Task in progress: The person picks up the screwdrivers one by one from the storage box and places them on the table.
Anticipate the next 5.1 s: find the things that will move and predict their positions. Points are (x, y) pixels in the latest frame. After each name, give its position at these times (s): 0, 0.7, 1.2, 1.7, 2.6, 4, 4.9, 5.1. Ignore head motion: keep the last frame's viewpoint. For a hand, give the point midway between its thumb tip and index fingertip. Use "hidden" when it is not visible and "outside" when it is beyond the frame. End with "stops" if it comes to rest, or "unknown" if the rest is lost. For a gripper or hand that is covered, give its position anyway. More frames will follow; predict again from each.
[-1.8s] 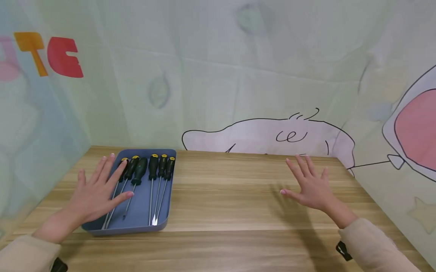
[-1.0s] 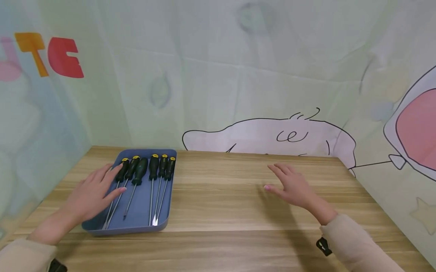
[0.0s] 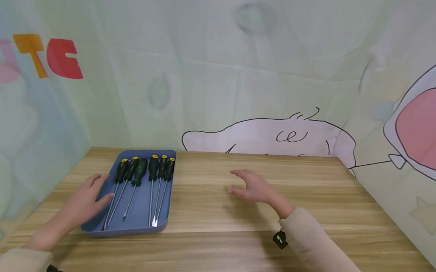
blue plastic storage tray: (134, 193) (134, 193) (134, 193) (134, 193) (134, 192) (159, 193) (188, 193) (194, 193)
short green-handled screwdriver: (136, 184) (136, 184) (136, 184) (136, 184) (136, 184) (158, 184) (184, 185) (190, 184)
long screwdriver with yellow-capped dark handle: (127, 180) (127, 180) (127, 180) (127, 180) (127, 180) (149, 181) (175, 181) (181, 181)
left hand: (106, 184) (101, 185) (101, 187) (99, 187) (97, 189) (121, 192) (149, 193) (156, 193)
right hand: (222, 180) (198, 181) (184, 182) (173, 184) (162, 190) (185, 192) (211, 194) (217, 194)

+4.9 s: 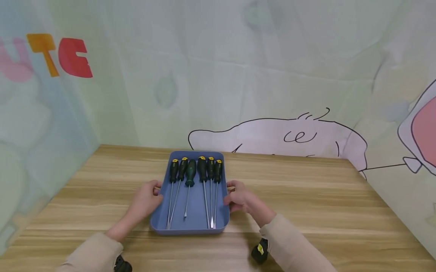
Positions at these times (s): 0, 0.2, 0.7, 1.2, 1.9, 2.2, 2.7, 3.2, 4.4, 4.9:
blue plastic storage tray: (193, 192) (200, 192) (213, 192) (225, 193) (236, 194) (240, 195) stops
short green-handled screwdriver: (189, 184) (196, 184) (208, 184) (219, 184) (229, 186) (232, 186) stops
long screwdriver with yellow-capped dark handle: (181, 180) (187, 180) (198, 180) (210, 181) (219, 182) (223, 182) stops
left hand: (155, 192) (162, 191) (175, 191) (186, 193) (198, 194) (201, 195) stops
right hand: (216, 194) (223, 194) (235, 195) (246, 196) (256, 198) (258, 199) (260, 199) (260, 199) (263, 190) (261, 181)

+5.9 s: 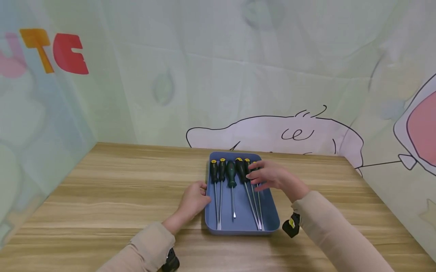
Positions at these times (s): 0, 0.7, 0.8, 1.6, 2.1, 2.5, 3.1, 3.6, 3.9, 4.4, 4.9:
short green-handled screwdriver: (232, 184) (232, 184) (232, 184) (232, 184) (230, 184) (229, 184) (231, 183) (232, 182) (233, 180) (235, 176) (240, 171)
right hand: (240, 171) (228, 173) (228, 173) (223, 178) (222, 179) (223, 176) (226, 174) (224, 176) (224, 174) (226, 171) (230, 167)

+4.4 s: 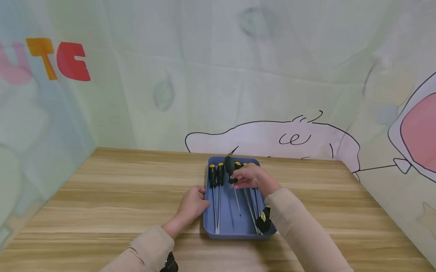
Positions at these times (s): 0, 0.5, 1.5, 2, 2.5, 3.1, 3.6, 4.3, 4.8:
short green-handled screwdriver: (233, 181) (238, 175) (250, 175) (256, 175) (263, 176) (270, 178) (275, 181) (280, 183) (281, 185)
right hand: (225, 176) (229, 171) (241, 169) (248, 169) (255, 169) (261, 173) (265, 175) (271, 178) (271, 180)

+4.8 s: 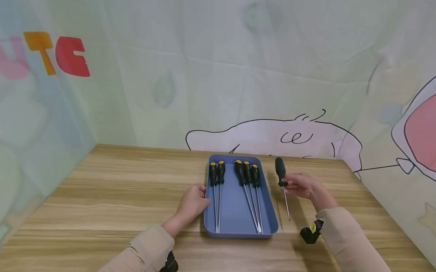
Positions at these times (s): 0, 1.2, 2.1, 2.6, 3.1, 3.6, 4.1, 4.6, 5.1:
short green-handled screwdriver: (283, 184) (284, 190) (281, 193) stops
right hand: (273, 179) (274, 185) (271, 188) (271, 188) (272, 187) (273, 185) (273, 180) (269, 176) (265, 173)

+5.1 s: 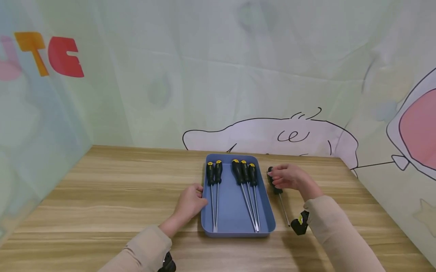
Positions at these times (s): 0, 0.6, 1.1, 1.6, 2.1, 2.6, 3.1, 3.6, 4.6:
right hand: (262, 172) (253, 169) (247, 168) (240, 168) (232, 169) (225, 171) (218, 174) (214, 174) (211, 176)

